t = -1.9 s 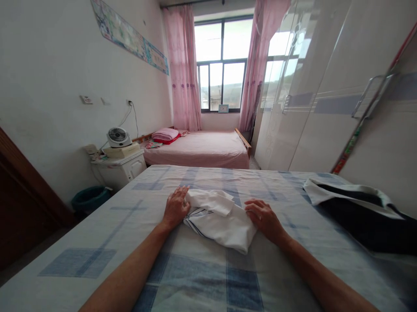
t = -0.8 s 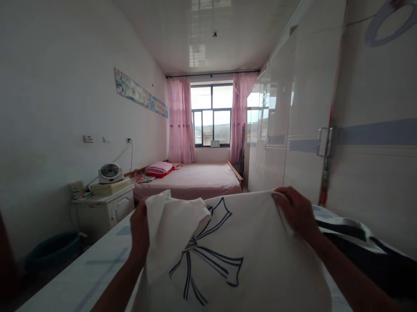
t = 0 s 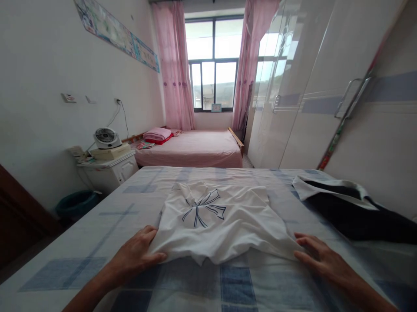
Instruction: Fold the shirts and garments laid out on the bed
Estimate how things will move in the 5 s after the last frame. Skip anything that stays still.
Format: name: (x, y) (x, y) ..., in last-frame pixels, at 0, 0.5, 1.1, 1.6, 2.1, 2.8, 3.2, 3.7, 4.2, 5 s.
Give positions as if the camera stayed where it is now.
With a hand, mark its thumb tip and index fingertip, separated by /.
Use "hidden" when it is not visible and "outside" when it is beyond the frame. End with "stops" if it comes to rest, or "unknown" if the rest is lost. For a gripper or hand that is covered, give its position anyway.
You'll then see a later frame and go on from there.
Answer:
white T-shirt with bow print: (223, 222) (221, 221) (227, 236) (227, 235) (228, 233) (226, 210) stops
left hand: (167, 248)/(162, 246) (166, 208)/(166, 205) (150, 231)/(150, 222) (187, 189)/(187, 186) (184, 199)/(186, 198) (184, 161)/(184, 161) (205, 191)/(207, 183) (202, 195)/(202, 187) (202, 195)/(202, 187) (176, 240)/(185, 220)
right hand: (296, 249)/(295, 246) (291, 220)/(290, 216) (327, 244)/(320, 242) (266, 190)/(268, 197) (265, 200)/(261, 192) (267, 166)/(267, 167) (241, 187)/(240, 179) (261, 179)/(261, 181) (263, 172)/(261, 173) (299, 239)/(289, 224)

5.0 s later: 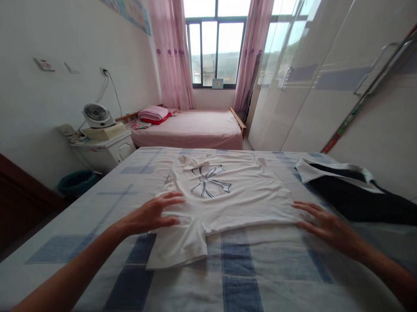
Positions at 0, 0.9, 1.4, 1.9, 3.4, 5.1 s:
left hand: (178, 219)/(187, 200) (152, 216)/(155, 216) (163, 198)/(166, 197) (183, 168)/(176, 173) (178, 165)/(175, 161) (170, 168)/(171, 164)
right hand: (299, 219)/(290, 205) (317, 218)/(311, 213) (303, 206)/(296, 203) (266, 174)/(270, 175) (262, 171)/(263, 163) (269, 169)/(267, 164)

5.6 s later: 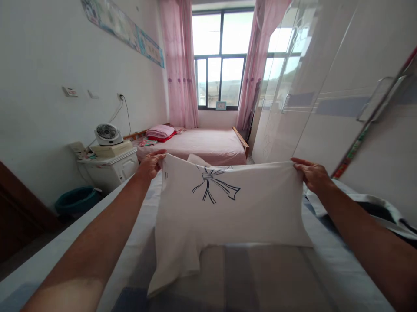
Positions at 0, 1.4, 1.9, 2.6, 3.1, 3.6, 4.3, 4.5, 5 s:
white T-shirt with bow print: (229, 204) (232, 217) (231, 221) (233, 222) (235, 224) (234, 222) (231, 220) stops
left hand: (166, 156)/(165, 151) (159, 221)/(163, 210) (153, 234)/(161, 218) (197, 223)/(200, 212) (197, 229)/(197, 212) (196, 228)/(196, 213) (199, 225)/(198, 212) (218, 223)/(215, 211) (185, 225)/(185, 212)
right hand: (292, 165)/(291, 159) (312, 239)/(306, 228) (322, 252)/(314, 236) (283, 221)/(278, 217) (289, 219)/(289, 220) (258, 233)/(253, 216) (274, 221)/(278, 209) (240, 218)/(244, 205) (279, 222)/(283, 212)

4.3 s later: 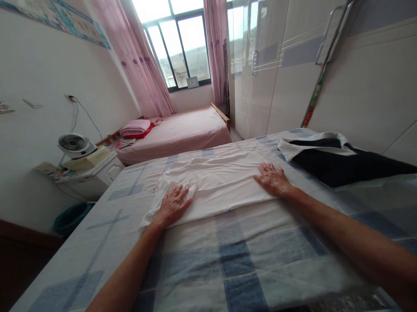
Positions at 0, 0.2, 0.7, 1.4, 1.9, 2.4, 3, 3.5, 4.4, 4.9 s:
white T-shirt with bow print: (218, 185) (218, 186) (218, 185) (215, 189) (221, 190) (221, 185) (221, 190) (216, 193) (212, 196) (214, 192)
left hand: (190, 198)/(188, 188) (205, 191)/(202, 182) (178, 202)/(176, 192) (188, 175)/(190, 172) (175, 170)/(180, 161) (171, 166)/(175, 163) (162, 196)/(168, 194) (161, 191)/(164, 185) (160, 184)/(160, 184) (174, 195)/(173, 192)
right hand: (253, 175)/(256, 165) (223, 181)/(226, 170) (257, 175)/(261, 167) (229, 164)/(228, 160) (248, 151)/(246, 152) (253, 145)/(250, 145) (269, 164)/(265, 164) (255, 168)/(248, 166) (219, 177)/(215, 175) (196, 176)/(197, 171)

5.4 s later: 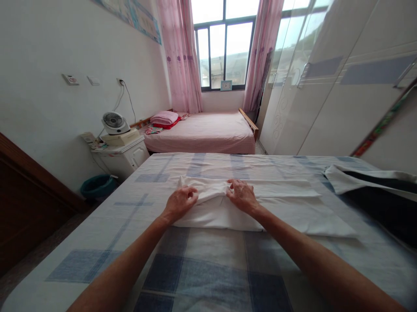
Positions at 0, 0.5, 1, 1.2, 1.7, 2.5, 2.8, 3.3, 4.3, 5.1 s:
white T-shirt with bow print: (242, 206) (248, 207) (249, 206) (248, 206) (250, 205) (251, 204) (253, 204) (251, 205) (247, 206) (244, 208)
left hand: (196, 195)/(198, 193) (200, 201)/(201, 189) (204, 202)/(206, 199) (201, 197)/(202, 197) (200, 197)/(201, 196) (196, 189)/(198, 188) (195, 194)/(198, 194) (188, 184)/(188, 182) (188, 183)/(190, 175) (202, 195)/(200, 182)
right hand: (228, 189)/(226, 181) (226, 200)/(226, 186) (317, 200)/(304, 194) (317, 197)/(307, 194) (319, 197)/(309, 193) (325, 193)/(318, 190) (328, 197)/(323, 198) (318, 191)/(311, 186) (303, 199)/(297, 195) (277, 194)/(276, 184)

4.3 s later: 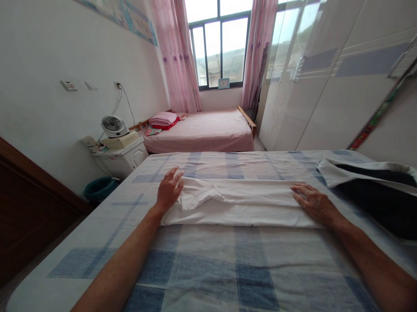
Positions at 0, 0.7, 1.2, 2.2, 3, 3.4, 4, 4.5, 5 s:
white T-shirt with bow print: (240, 203) (237, 205) (236, 201) (239, 202) (242, 202) (255, 198) (286, 207) (284, 204) (281, 203)
left hand: (182, 182)/(184, 175) (196, 193)/(194, 181) (179, 187)/(177, 182) (186, 198)/(180, 200) (195, 188)/(195, 185) (248, 169)/(242, 163) (261, 199)/(261, 188) (272, 220)/(273, 202) (266, 209)/(266, 195)
right hand: (294, 194)/(290, 190) (269, 190)/(268, 180) unknown

